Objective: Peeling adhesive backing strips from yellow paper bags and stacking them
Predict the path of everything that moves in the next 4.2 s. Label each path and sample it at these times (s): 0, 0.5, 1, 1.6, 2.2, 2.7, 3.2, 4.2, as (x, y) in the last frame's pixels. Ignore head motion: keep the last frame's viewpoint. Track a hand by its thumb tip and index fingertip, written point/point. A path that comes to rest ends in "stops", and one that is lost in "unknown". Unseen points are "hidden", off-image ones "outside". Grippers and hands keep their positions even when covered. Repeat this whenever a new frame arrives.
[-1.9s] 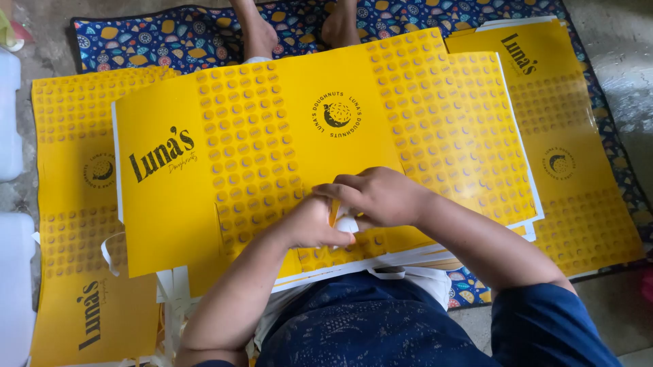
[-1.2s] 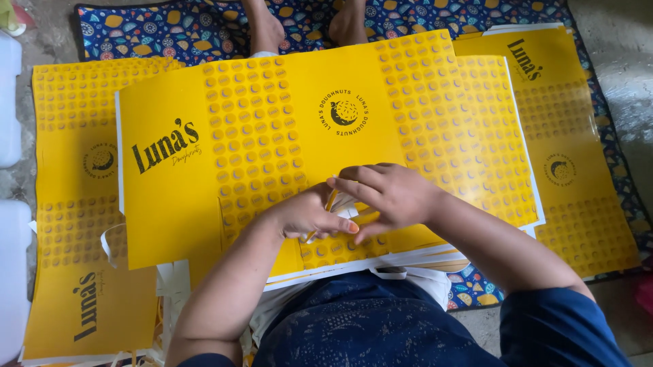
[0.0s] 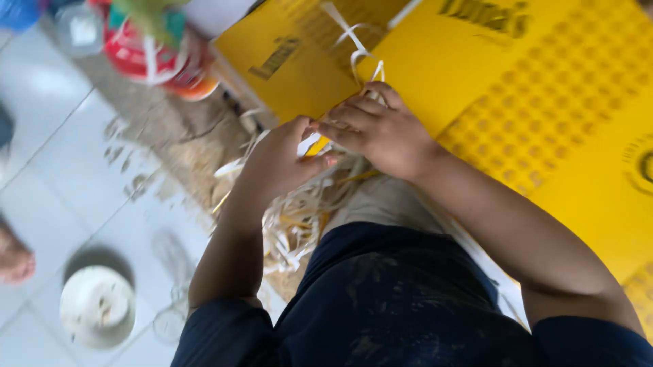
crumpled bunch of paper strips: (342, 122) (302, 156) hidden hidden hidden hidden hidden hidden
yellow Luna's printed bag sheet: (561, 143) (561, 143) (561, 143) (561, 143) (548, 132) (591, 123) (557, 140) (579, 134)
left hand: (337, 163)/(316, 131) (324, 190)/(307, 156) (312, 147)/(280, 91) (478, 133)/(506, 77) (485, 153)/(512, 99) (459, 24)/outside outside outside
right hand: (325, 143)/(326, 125) (329, 189)/(321, 171) (317, 195)/(297, 163) (651, 275)/outside outside outside (649, 275)/outside outside

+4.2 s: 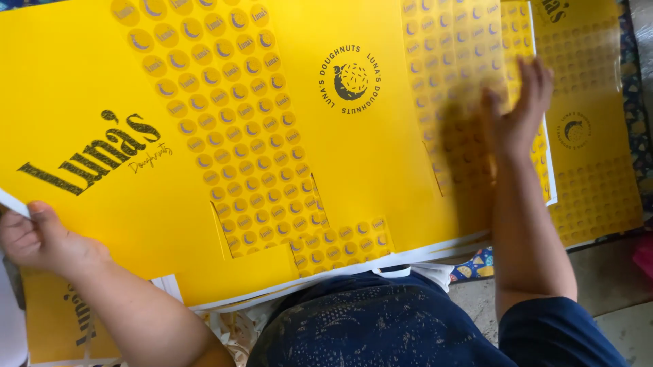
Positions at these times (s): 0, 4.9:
yellow Luna's printed bag sheet: (291, 117) (299, 106)
left hand: (36, 197)/(32, 204) (26, 184)/(17, 169)
right hand: (485, 93)/(505, 69) (524, 123)/(543, 113)

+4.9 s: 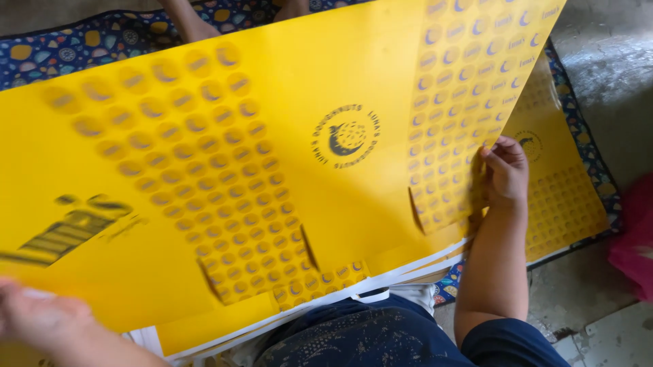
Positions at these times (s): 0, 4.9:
yellow Luna's printed bag sheet: (276, 163) (325, 125)
left hand: (5, 276)/outside (123, 277)/(97, 254)

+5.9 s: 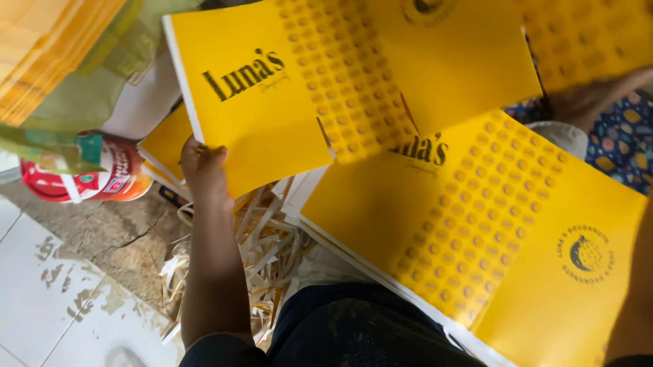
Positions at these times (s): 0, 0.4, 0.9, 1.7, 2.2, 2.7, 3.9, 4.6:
yellow Luna's printed bag sheet: (388, 66) (288, 65) (267, 88) (279, 84) (274, 74) stops
left hand: (227, 150)/(205, 134) (203, 184)/(184, 180) (214, 197)/(187, 198) (230, 204)/(215, 190) (265, 120)/(222, 89) (426, 175)/(442, 138) (426, 99)/(438, 53) (412, 67)/(419, 27)

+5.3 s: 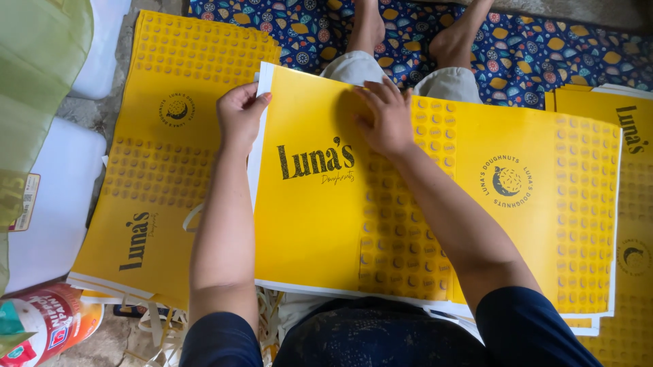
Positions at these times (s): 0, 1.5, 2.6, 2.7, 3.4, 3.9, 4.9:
yellow Luna's printed bag sheet: (441, 194) (453, 191) (452, 196) (456, 188) (434, 193) (410, 178) (405, 173)
long white and yellow paper strip: (255, 265) (237, 246) (247, 273) (245, 288) (310, 253) (295, 219) (328, 267)
left hand: (272, 94)/(266, 83) (238, 193)/(236, 194) (255, 297)/(252, 282) (256, 333)/(251, 316) (394, 294)/(400, 265) (340, 241)/(351, 228) (387, 295)/(402, 249)
right hand: (354, 120)/(354, 90) (303, 174)/(296, 141) (333, 234)/(324, 198) (339, 231)/(335, 196) (483, 244)/(485, 215) (444, 217)/(446, 187) (426, 233)/(428, 194)

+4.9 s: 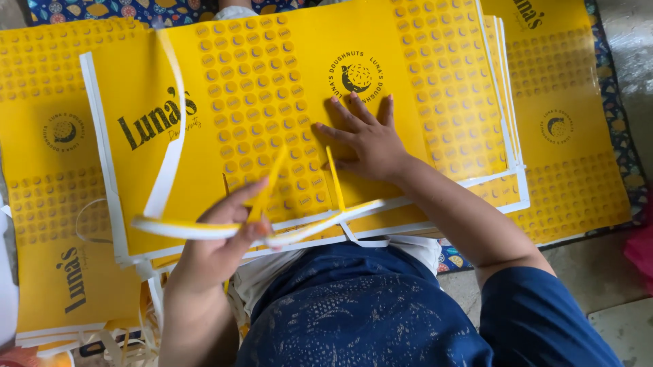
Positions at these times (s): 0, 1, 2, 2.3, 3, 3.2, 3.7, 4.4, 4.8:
yellow Luna's printed bag sheet: (306, 117) (309, 114) (311, 89) (310, 87) (306, 87) (306, 88) (305, 90) (302, 86) (308, 92)
long white and yellow paper strip: (240, 231) (292, 227) (330, 202) (333, 204) (312, 174) (314, 168) (321, 186) (334, 185) (328, 184)
left hand: (262, 232)/(268, 184) (351, 211)/(342, 159) (351, 208)/(341, 159) (351, 208)/(341, 159) (354, 209)/(342, 159) (354, 210)/(343, 160) (352, 212)/(342, 162) stops
right hand: (328, 167)/(319, 128) (443, 186)/(441, 172) (513, 152)/(546, 119) (545, 113)/(511, 116) (502, 90)/(505, 95) (493, 73)/(500, 80) (490, 41)/(491, 49) outside/(483, 3) outside

